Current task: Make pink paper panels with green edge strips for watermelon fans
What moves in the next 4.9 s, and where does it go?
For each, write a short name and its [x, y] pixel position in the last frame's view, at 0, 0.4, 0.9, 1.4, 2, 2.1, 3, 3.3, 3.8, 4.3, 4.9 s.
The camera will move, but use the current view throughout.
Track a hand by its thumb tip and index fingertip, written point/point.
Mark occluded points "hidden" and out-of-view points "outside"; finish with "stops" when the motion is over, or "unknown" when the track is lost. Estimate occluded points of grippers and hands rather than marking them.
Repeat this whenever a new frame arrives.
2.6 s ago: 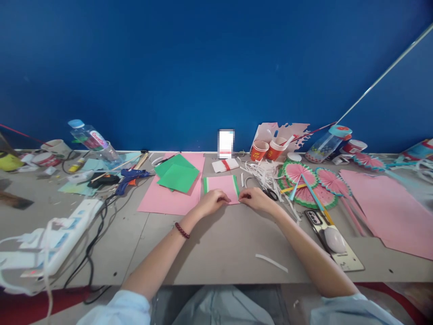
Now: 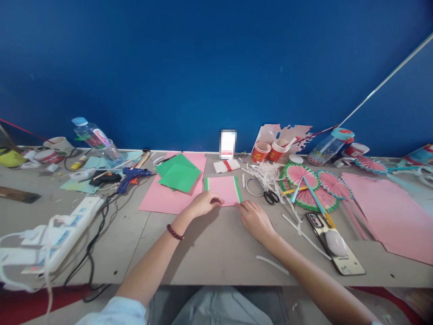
left hand: [221, 204]/[223, 205] [220, 204]/[220, 206] [220, 203]/[220, 204] [217, 206]/[216, 206] [213, 208]/[211, 209] [212, 207]/[211, 209] [211, 205]/[210, 207] [211, 205]/[209, 206] [207, 204]/[209, 206] [204, 204]/[210, 203] [207, 205]/[212, 203]
right hand: [243, 212]/[236, 206] [240, 214]/[235, 207] [240, 216]/[233, 206] [239, 215]/[233, 209] [234, 213]/[234, 211] [233, 213]/[233, 210] [236, 217]/[228, 206] stops

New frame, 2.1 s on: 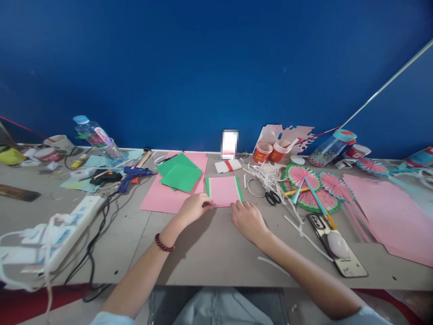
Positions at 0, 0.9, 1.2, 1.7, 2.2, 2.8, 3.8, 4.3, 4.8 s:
left hand: [214, 207]/[212, 209] [212, 204]/[211, 207] [212, 205]/[210, 206] [208, 204]/[210, 206] [205, 204]/[211, 203] [208, 205]/[213, 203] [211, 204]/[214, 206] [206, 205]/[214, 209] [208, 221]/[214, 212]

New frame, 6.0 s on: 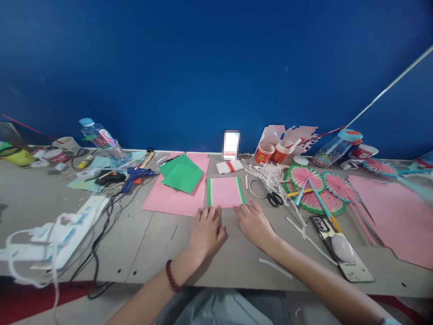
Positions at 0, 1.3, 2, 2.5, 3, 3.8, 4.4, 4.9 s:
pink paper panel with green edge strips: [225, 191] [227, 191] [225, 192] [233, 200] [240, 214] [231, 220] [228, 179] [226, 195]
left hand: [221, 225]/[221, 207] [213, 204]/[216, 210] [227, 204]/[229, 207] [218, 205]/[224, 207] [219, 202]/[221, 202] [215, 201]/[211, 203] [210, 181]/[212, 185] [212, 211]/[211, 214]
right hand: [241, 218]/[233, 208] [245, 209]/[238, 204] [238, 210]/[233, 206] [245, 191]/[239, 184] [248, 187]/[250, 187] [245, 198]/[244, 200] [250, 179]/[247, 180] [247, 206]/[243, 208]

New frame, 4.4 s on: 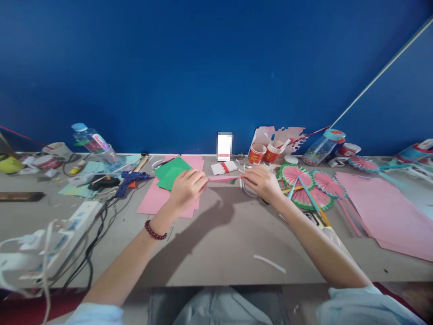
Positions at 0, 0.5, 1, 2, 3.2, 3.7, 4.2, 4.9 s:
pink paper panel with green edge strips: [222, 180] [221, 196] stops
left hand: [205, 182]/[207, 185] [207, 211]/[206, 214] [219, 208]/[221, 209] stops
right hand: [243, 179]/[240, 179] [242, 205]/[238, 207] [239, 206]/[236, 208] [240, 202]/[238, 204] [240, 204]/[239, 205] [240, 203]/[240, 205] [240, 210]/[237, 211] [239, 213]/[234, 209]

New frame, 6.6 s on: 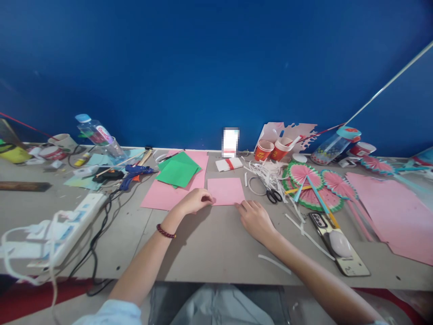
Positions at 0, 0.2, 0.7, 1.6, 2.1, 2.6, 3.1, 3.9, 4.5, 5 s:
left hand: [213, 203]/[213, 206] [213, 203]/[213, 206] [211, 202]/[212, 206] [218, 217]/[218, 208] [227, 223]/[222, 206] [226, 226]/[226, 207] [227, 225]/[228, 205] [224, 221]/[224, 206] stops

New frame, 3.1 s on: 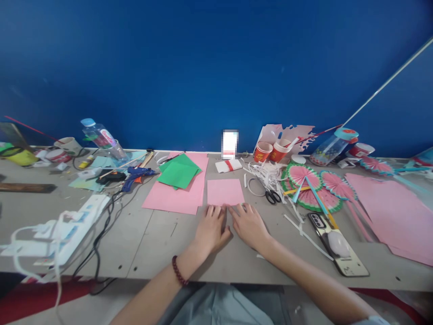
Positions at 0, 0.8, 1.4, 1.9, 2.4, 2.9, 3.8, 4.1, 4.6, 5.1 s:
pink paper panel with green edge strips: [225, 192] [225, 192] [225, 192] [225, 192] [225, 191] [226, 191] [232, 206] [232, 213] [235, 214] [229, 212]
left hand: [226, 226]/[227, 206] [224, 222]/[223, 206] [224, 222]/[224, 207] [222, 221]/[223, 207] [221, 218]/[224, 206] [222, 219]/[226, 205] [217, 211]/[216, 204] [222, 211]/[220, 206] [223, 206]/[221, 201] [216, 198]/[218, 195]
right hand: [235, 219]/[228, 205] [236, 218]/[234, 205] [236, 217]/[234, 205] [237, 216]/[233, 206] [236, 217]/[230, 205] [235, 217]/[229, 204] [236, 237]/[218, 231] [243, 207]/[235, 202] [243, 192]/[242, 193] [244, 195]/[241, 196]

